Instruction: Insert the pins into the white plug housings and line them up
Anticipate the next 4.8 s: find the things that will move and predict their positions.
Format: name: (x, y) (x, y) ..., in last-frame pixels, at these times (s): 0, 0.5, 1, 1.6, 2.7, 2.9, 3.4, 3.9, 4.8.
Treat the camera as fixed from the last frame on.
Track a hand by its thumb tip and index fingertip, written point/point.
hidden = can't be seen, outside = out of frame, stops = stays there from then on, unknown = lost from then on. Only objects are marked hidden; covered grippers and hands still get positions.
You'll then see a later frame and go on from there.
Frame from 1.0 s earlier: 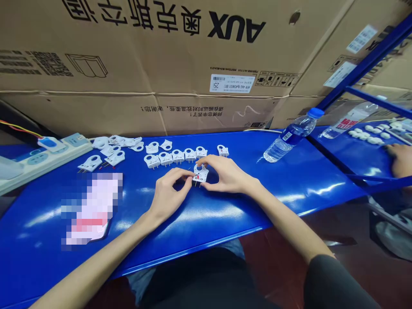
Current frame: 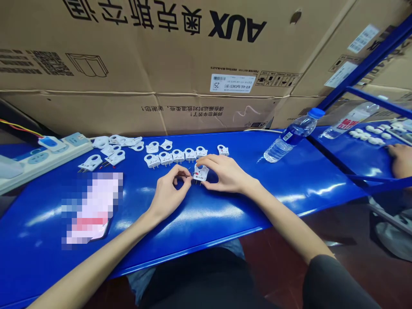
white plug with ring handle: (201, 173) (199, 176) (197, 177) (197, 176) (211, 152) stops
white plug with ring handle: (202, 152) (202, 152) (202, 152) (202, 152) (202, 152) (202, 152) (201, 156) (203, 168) (197, 175)
left hand: (191, 177)/(191, 176) (192, 175)/(191, 178) (190, 174)/(191, 176) (190, 175)/(194, 174) (189, 181)/(193, 177) (188, 181)/(192, 180) (194, 184)/(197, 181) (191, 178)/(193, 178) (190, 176)/(193, 176)
right hand: (204, 180)/(196, 168) (202, 183)/(193, 170) (201, 184)/(192, 170) (200, 183)/(192, 170) (217, 155)/(214, 152) (219, 155)/(215, 151) (206, 165)/(201, 157) (204, 179)/(200, 168) (201, 183)/(189, 165)

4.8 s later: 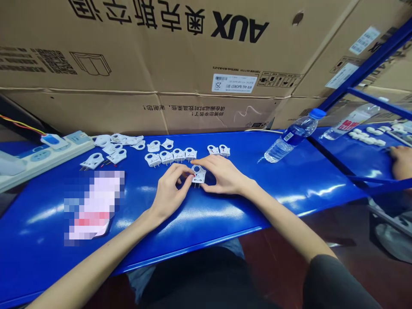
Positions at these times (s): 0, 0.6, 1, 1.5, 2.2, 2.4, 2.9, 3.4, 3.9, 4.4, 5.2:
white plug with ring handle: (198, 173) (200, 171) (198, 173) (197, 174) (202, 160) (206, 153) (203, 153) stops
white plug with ring handle: (191, 153) (191, 153) (191, 153) (191, 153) (191, 153) (191, 153) (191, 153) (191, 153) (193, 170) (196, 172) (195, 168)
right hand: (202, 182)/(190, 164) (204, 179)/(192, 162) (203, 180)/(191, 164) (202, 180)/(190, 165) (206, 168)/(203, 165) (210, 160)/(208, 157) (208, 157)/(206, 154) (197, 167)/(191, 158) (200, 177)/(195, 172) (201, 179)/(195, 171) (200, 175)/(191, 158)

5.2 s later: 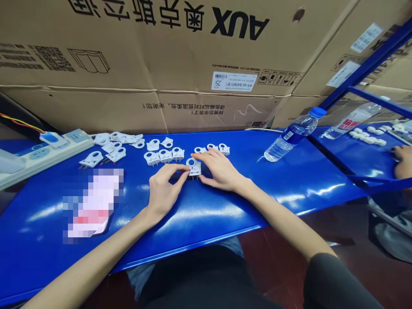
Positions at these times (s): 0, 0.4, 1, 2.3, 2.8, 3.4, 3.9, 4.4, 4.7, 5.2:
white plug with ring handle: (194, 167) (193, 168) (192, 167) (191, 162) (192, 161) (191, 157) (190, 154) stops
white plug with ring handle: (178, 153) (178, 153) (178, 153) (178, 153) (178, 153) (178, 153) (178, 153) (178, 153) (177, 152) (181, 162)
left hand: (189, 170)/(190, 170) (187, 170)/(193, 168) (187, 170)/(189, 169) (183, 177)/(187, 177) (192, 176)/(192, 170) (196, 178)/(193, 164) (197, 179)/(193, 163) (198, 180)/(195, 163) (188, 172)/(184, 156) (180, 171)/(183, 161)
right hand: (200, 174)/(190, 157) (200, 175)/(188, 159) (199, 174)/(190, 165) (197, 167)/(197, 164) (203, 163)/(197, 154) (204, 163)/(196, 155) (203, 165)/(196, 158) (203, 166)/(193, 159) stops

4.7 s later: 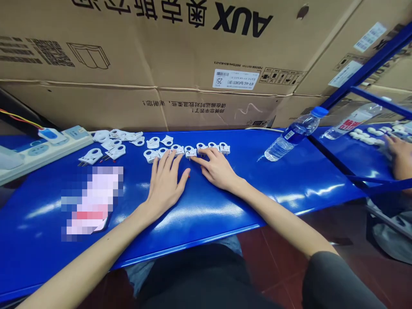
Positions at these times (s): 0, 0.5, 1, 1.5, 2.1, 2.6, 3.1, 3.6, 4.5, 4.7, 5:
white plug with ring handle: (178, 150) (181, 160) (184, 160) (195, 159) (195, 166) (194, 167) (194, 169) (193, 167) stops
left hand: (188, 170)/(184, 155) (180, 169)/(184, 159) (181, 168)/(183, 164) (185, 171)/(187, 166) (184, 175)/(184, 175) (184, 172)/(186, 173) (187, 170)/(192, 164) (188, 167)/(190, 166) (187, 168)/(190, 169) (187, 167)/(189, 168) (184, 166)/(189, 165)
right hand: (202, 165)/(191, 158) (202, 166)/(191, 157) (199, 167)/(190, 154) (203, 166)/(198, 164) (202, 172)/(200, 170) (202, 173)/(198, 170) (202, 175)/(198, 172) (200, 173)/(197, 171) stops

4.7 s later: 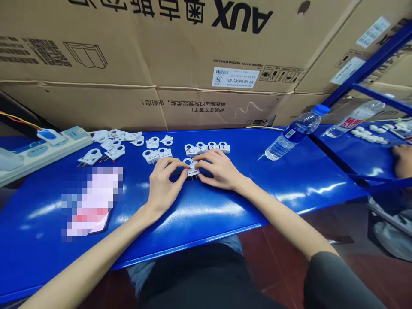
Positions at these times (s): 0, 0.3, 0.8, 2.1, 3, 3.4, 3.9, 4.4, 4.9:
white plug with ring handle: (191, 167) (191, 165) (190, 161) (177, 153) hidden hidden (176, 152) stops
white plug with ring handle: (165, 153) (165, 153) (165, 153) (165, 153) (162, 153) (166, 152) (185, 159) stops
left hand: (186, 167)/(189, 168) (184, 166)/(188, 165) (183, 170)/(185, 160) (182, 177)/(183, 176) (189, 178)/(192, 181) (184, 173)/(188, 173) (178, 164)/(180, 163) stops
right hand: (199, 173)/(195, 172) (198, 172)/(195, 169) (198, 168)/(195, 166) (181, 158)/(181, 155) (169, 157)/(165, 154) (174, 158)/(170, 155) (194, 165)/(188, 163) (192, 167)/(186, 165) (191, 167)/(186, 165)

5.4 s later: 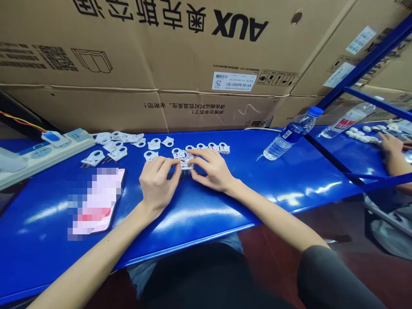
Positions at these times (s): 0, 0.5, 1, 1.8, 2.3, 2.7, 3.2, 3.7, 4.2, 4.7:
white plug with ring handle: (186, 162) (187, 160) (186, 159) (165, 155) stops
white plug with ring handle: (151, 156) (151, 156) (151, 156) (150, 157) (170, 161) (187, 163) (193, 168) (191, 170) (190, 171) (188, 174)
left hand: (178, 162)/(179, 164) (179, 164)/(182, 162) (177, 168)/(180, 161) (150, 163)/(153, 158) (153, 157)/(155, 151) (180, 168)/(185, 164) (178, 170)/(181, 169) (179, 179)/(181, 178) (180, 174)/(181, 177) (183, 169)/(187, 169)
right hand: (192, 168)/(188, 165) (193, 166)/(188, 163) (192, 165)/(188, 161) (169, 161)/(167, 157) (170, 159)/(167, 149) (191, 168)/(189, 160) (198, 174)/(198, 172) (198, 176)/(194, 173) (197, 178)/(197, 173) (193, 181)/(192, 173)

